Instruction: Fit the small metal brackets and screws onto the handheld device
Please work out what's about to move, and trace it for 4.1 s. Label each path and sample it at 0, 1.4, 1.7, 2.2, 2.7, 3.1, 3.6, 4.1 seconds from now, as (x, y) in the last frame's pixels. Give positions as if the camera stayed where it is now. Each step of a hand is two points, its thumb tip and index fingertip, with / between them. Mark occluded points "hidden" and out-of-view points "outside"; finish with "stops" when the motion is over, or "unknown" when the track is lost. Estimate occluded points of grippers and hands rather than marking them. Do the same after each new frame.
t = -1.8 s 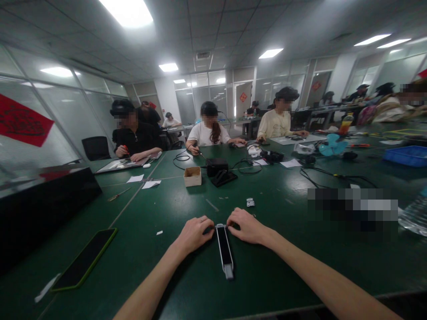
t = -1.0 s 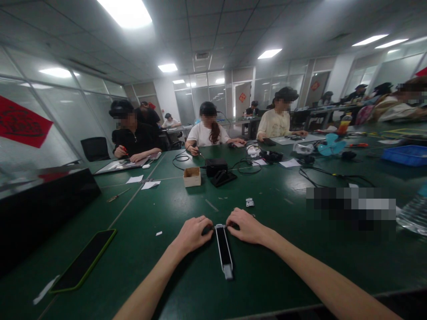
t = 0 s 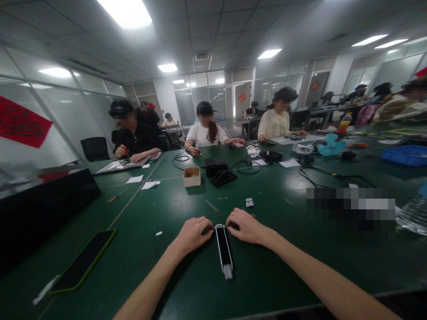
right hand: (228, 228)/(228, 229) (242, 205)/(239, 205) (237, 210)/(234, 208) (239, 210)/(240, 211) (241, 210)/(240, 211) stops

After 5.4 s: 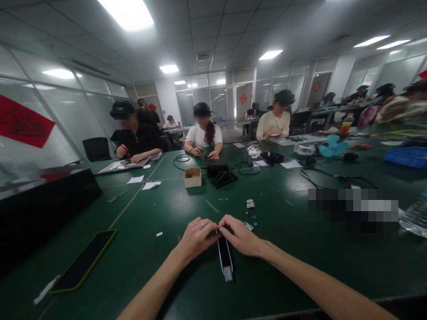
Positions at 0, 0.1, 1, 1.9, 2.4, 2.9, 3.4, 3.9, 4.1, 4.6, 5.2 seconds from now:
small metal hinge bracket: (250, 204) (250, 204) (250, 204) (250, 204) (250, 204) (250, 204) (250, 204) (250, 204) (249, 204) (249, 204) (233, 212)
left hand: (219, 233)/(216, 230) (220, 233)/(217, 230) (219, 232)/(219, 230) (208, 227)/(211, 224) (208, 233)/(211, 231) (212, 232)/(214, 232) (212, 232)/(215, 231) (211, 232)/(214, 228) (211, 233)/(212, 232) (212, 232)/(212, 233) (215, 231)/(213, 226)
right hand: (220, 228)/(221, 232) (220, 227)/(221, 232) (218, 229)/(221, 234) (228, 221)/(227, 224) (229, 228)/(229, 229) (228, 228)/(228, 230) (229, 225)/(229, 226) (254, 207)/(251, 208) (256, 207)/(252, 204) (254, 207)/(251, 205) (239, 210)/(235, 211)

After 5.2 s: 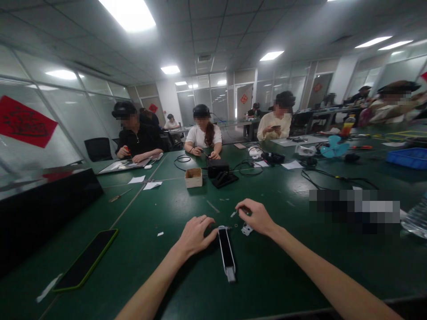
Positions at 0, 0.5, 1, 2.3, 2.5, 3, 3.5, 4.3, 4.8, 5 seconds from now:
small metal hinge bracket: (235, 212) (218, 226) (208, 232) (212, 235) (212, 235) (211, 237) hidden hidden hidden hidden
small metal hinge bracket: (247, 230) hidden hidden hidden hidden hidden (246, 229) (235, 235) stops
left hand: (216, 231)/(214, 226) (215, 226)/(215, 227) (207, 224)/(209, 225) (210, 226)/(212, 228) (210, 226)/(211, 227) (208, 228)/(208, 228) (211, 235)/(211, 234) stops
right hand: (240, 210)/(236, 211) (223, 226)/(220, 227) (231, 227)/(230, 230) (231, 229)/(233, 233) (231, 229)/(233, 233) (232, 224)/(232, 225) (249, 223)/(247, 224) (233, 228)/(233, 230) stops

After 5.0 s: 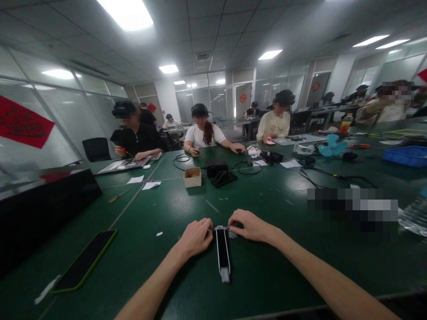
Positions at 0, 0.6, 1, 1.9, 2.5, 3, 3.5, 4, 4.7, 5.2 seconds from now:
right hand: (232, 228)/(230, 228) (236, 224)/(237, 227) (231, 226)/(231, 229) (232, 229)/(232, 231) (232, 229)/(232, 231) (231, 230)/(232, 232) (231, 228)/(231, 229) (250, 208)/(249, 208) (253, 213)/(250, 212) (255, 215)/(255, 217)

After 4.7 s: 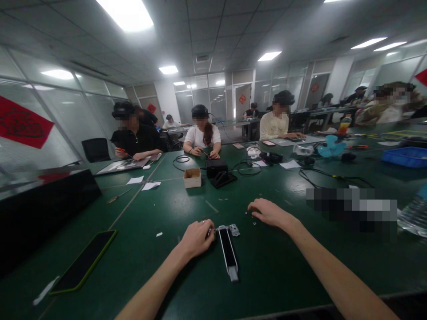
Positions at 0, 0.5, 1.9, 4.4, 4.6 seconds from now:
left hand: (212, 232)/(213, 231) (212, 232)/(213, 232) (222, 235)/(220, 233) (217, 229)/(217, 227) (213, 226)/(211, 226)
right hand: (253, 214)/(249, 212) (255, 216)/(255, 218) (221, 230)/(221, 235) (295, 188)/(308, 187) (275, 192)/(282, 186)

